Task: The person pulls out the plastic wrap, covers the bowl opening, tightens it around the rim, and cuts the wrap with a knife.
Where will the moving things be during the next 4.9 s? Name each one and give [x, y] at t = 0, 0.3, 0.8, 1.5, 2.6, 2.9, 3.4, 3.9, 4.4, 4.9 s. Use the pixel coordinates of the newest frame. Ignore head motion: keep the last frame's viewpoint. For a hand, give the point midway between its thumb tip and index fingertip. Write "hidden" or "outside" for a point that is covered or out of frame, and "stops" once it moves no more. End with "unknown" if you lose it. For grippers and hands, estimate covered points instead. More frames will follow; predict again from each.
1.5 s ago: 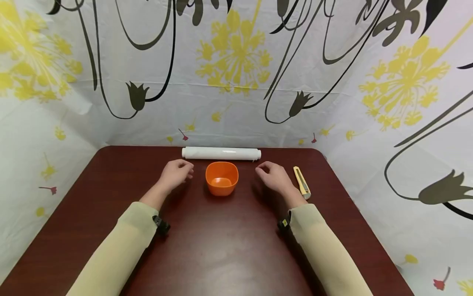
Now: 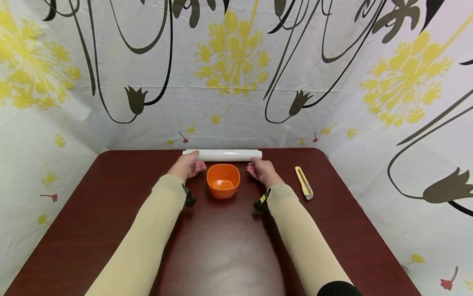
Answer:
left hand: [205, 158] [204, 160] [203, 163] [203, 160] [202, 161] [201, 159] [200, 154] [199, 150] [198, 147] [197, 144]
right hand: [255, 161] [254, 162] [256, 163] [257, 163] [259, 159] [260, 156] [262, 152] [263, 150] [265, 146] [266, 143]

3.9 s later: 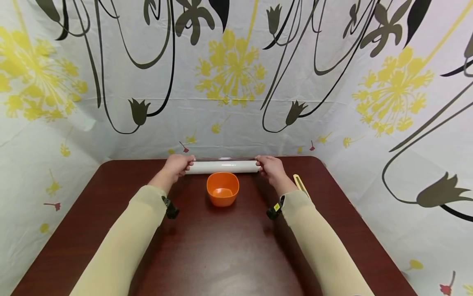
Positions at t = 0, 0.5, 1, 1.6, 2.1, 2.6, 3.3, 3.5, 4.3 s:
left hand: [198, 158] [198, 155] [197, 152] [196, 149] [194, 151] [193, 160] [191, 168] [192, 172] [191, 182]
right hand: [261, 158] [262, 153] [264, 150] [266, 146] [267, 148] [268, 156] [270, 164] [270, 167] [270, 175]

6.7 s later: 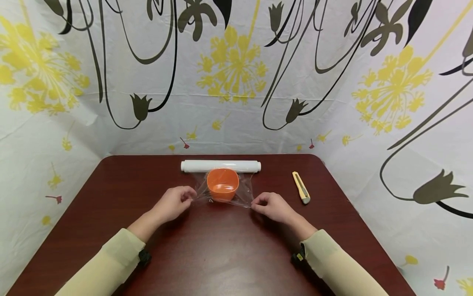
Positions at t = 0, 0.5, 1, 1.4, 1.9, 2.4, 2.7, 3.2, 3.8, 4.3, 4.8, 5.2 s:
left hand: [197, 199] [203, 200] [204, 201] [209, 198] [213, 199] [214, 199] [215, 199] [214, 195] stops
right hand: [257, 207] [255, 207] [255, 208] [253, 204] [244, 199] [243, 199] stops

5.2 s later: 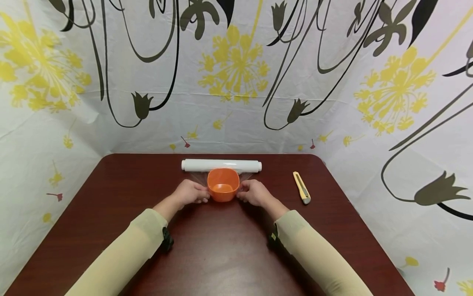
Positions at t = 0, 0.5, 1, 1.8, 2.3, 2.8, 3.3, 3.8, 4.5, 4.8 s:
left hand: [214, 195] [212, 194] [213, 190] [212, 187] [212, 182] [212, 181] [214, 180] [216, 184] [222, 184] [222, 185]
right hand: [242, 195] [243, 196] [244, 193] [243, 191] [243, 191] [241, 192] [241, 189] stops

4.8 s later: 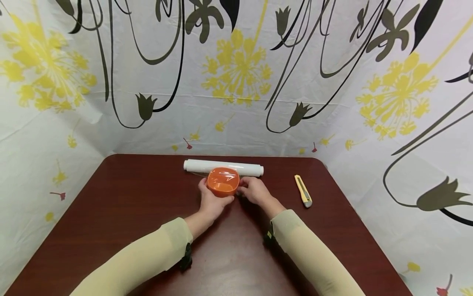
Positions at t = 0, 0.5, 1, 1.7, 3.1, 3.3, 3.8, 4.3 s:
white roll of plastic wrap: [223, 167] [223, 167] [223, 167] [223, 167] [243, 172] [246, 174] [251, 178] [256, 185]
right hand: [241, 189] [239, 192] [238, 195] [249, 182] [268, 182] [270, 187] [270, 195] [269, 201]

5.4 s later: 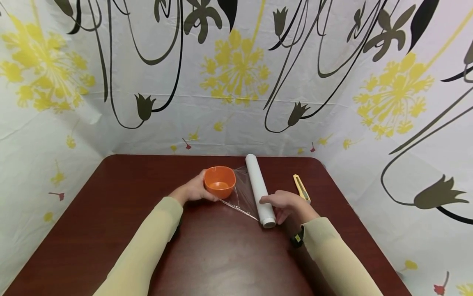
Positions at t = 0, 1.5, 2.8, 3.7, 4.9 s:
white roll of plastic wrap: [259, 187] [264, 187] [273, 187] [276, 188] [277, 187]
right hand: [269, 205] [268, 194] [279, 195] [284, 195] [285, 193]

